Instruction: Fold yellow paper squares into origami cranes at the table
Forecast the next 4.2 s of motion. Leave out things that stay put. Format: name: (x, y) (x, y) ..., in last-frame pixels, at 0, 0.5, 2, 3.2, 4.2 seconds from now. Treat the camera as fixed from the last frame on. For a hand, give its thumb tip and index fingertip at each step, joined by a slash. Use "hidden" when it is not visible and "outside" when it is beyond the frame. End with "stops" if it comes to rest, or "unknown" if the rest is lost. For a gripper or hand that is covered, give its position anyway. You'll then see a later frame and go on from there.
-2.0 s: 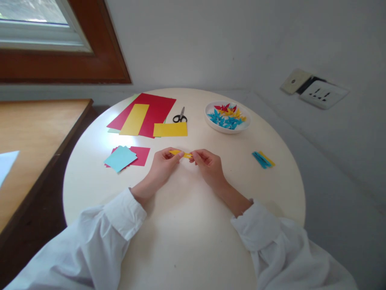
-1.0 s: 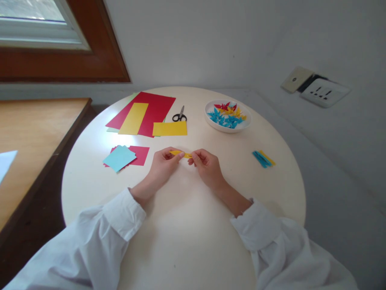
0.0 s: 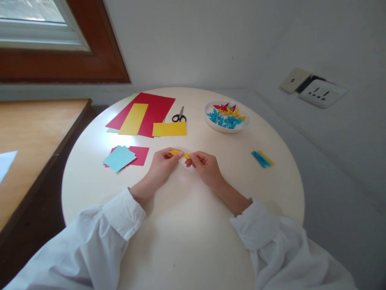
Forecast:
folded yellow origami paper: (182, 154) (184, 158) (186, 164) (189, 162) (194, 157)
left hand: (186, 153)/(183, 156) (188, 159)/(188, 163) (192, 162)/(189, 169) (196, 162)/(188, 170) (194, 162)/(190, 172)
right hand: (189, 153)/(187, 161) (183, 160)/(189, 169) (190, 149)/(196, 163) (191, 153)/(194, 163) (190, 152)/(196, 163)

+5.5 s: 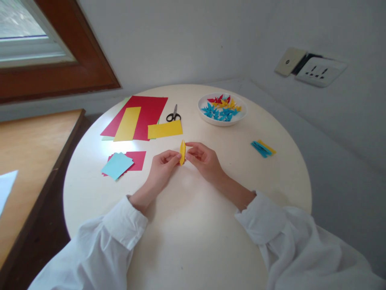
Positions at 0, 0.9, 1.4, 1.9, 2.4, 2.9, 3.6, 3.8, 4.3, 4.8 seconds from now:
right hand: (186, 155)/(185, 147) (186, 158)/(189, 154) (187, 157)/(186, 153) (186, 158)/(184, 153) (185, 157)/(186, 154) (184, 158)/(187, 155) (184, 158)/(186, 156) (184, 157)/(185, 157) (185, 157)/(187, 158) (185, 158)/(188, 159)

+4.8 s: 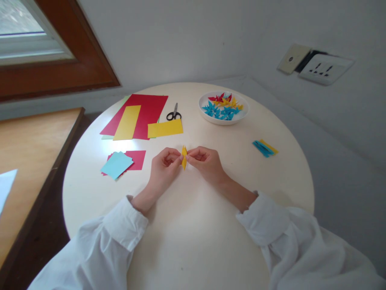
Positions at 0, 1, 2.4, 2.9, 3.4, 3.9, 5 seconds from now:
left hand: (184, 157)/(180, 157) (183, 155)/(183, 157) (185, 156)/(184, 159) (185, 157)/(182, 162) (184, 155)/(182, 160) (181, 152)/(178, 151) (179, 151)/(173, 148)
right hand: (186, 157)/(189, 158) (183, 159)/(186, 160) (181, 162)/(185, 166) (181, 164)/(184, 168) (181, 162)/(183, 165) (184, 160)/(184, 163) (188, 163)/(177, 161)

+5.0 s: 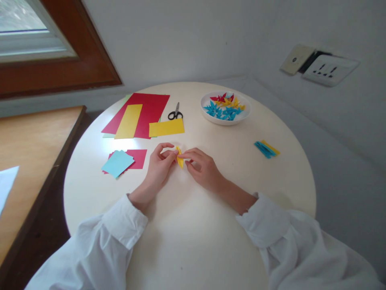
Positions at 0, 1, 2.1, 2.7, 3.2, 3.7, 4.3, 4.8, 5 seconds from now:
left hand: (180, 151)/(174, 148) (185, 158)/(185, 155) (187, 157)/(184, 159) (187, 156)/(182, 159) (188, 155)/(186, 156) (185, 155)/(184, 156) stops
right hand: (188, 162)/(177, 160) (189, 156)/(185, 155) (187, 156)/(187, 156) (187, 157)/(190, 156) (186, 158)/(191, 156) (184, 160)/(184, 159) (183, 161)/(184, 164) (182, 162)/(187, 169) (182, 163)/(189, 170)

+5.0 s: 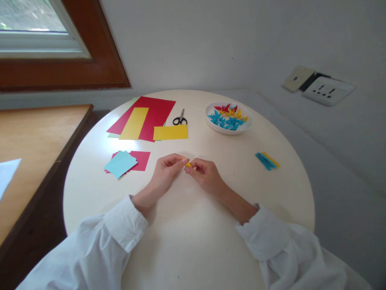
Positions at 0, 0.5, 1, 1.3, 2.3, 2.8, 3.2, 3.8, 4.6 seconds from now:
folded yellow origami paper: (188, 164) (189, 162) (190, 159) (190, 162) (200, 153) (191, 160) (188, 160) (185, 157) (186, 158)
left hand: (188, 161)/(188, 164) (188, 159)/(187, 161) (187, 159)/(186, 161) (188, 161)/(187, 165) (176, 152)/(175, 155) (191, 165)/(192, 160) (191, 163)/(192, 162) (188, 160)/(187, 162) (189, 161)/(187, 163)
right hand: (185, 168)/(191, 175) (187, 166)/(191, 173) (192, 160)/(192, 165) (194, 159)/(195, 167) (203, 149)/(205, 161) (194, 156)/(194, 166) (191, 158)/(189, 167) (188, 164)/(189, 159) (191, 162)/(189, 161)

